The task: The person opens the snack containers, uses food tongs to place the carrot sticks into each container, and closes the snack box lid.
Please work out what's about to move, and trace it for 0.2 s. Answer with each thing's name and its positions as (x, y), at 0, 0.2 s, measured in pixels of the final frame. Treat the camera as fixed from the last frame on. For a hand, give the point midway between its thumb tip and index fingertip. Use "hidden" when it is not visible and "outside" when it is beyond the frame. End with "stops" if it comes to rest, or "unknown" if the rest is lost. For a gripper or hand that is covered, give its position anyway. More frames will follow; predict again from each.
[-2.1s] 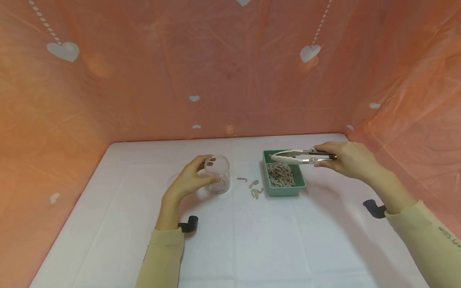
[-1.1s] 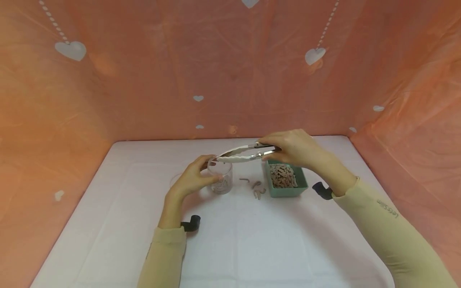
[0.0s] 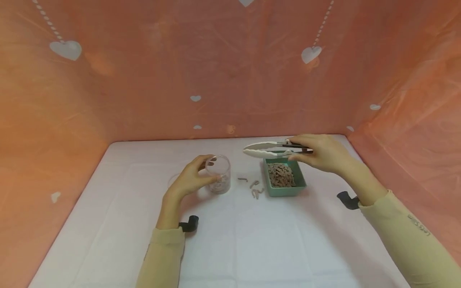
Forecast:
metal tongs with white tips: (277, 149) (292, 152)
right hand: (287, 152) (299, 155)

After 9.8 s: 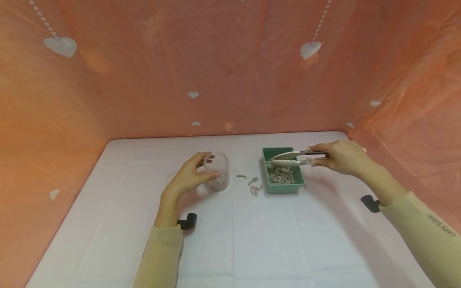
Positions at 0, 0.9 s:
metal tongs with white tips: (299, 158) (289, 141)
bunch of brownish snack sticks: (276, 161) (258, 146)
right hand: (307, 158) (297, 143)

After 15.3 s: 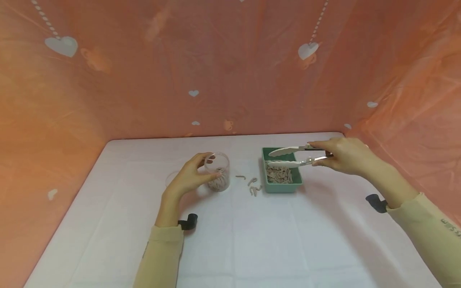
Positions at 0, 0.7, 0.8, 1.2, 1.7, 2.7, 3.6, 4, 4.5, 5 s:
metal tongs with white tips: (300, 156) (293, 166) (291, 166) (291, 165) (289, 166) (296, 162) (287, 150) (262, 146) (242, 152) (239, 155)
bunch of brownish snack sticks: hidden hidden hidden hidden (273, 169) (272, 164) (258, 153) (232, 149) (214, 158) (212, 160)
right hand: (308, 157) (296, 165) (296, 165) (295, 163) (296, 165) (307, 161) (298, 150) (274, 146) (253, 151) (250, 154)

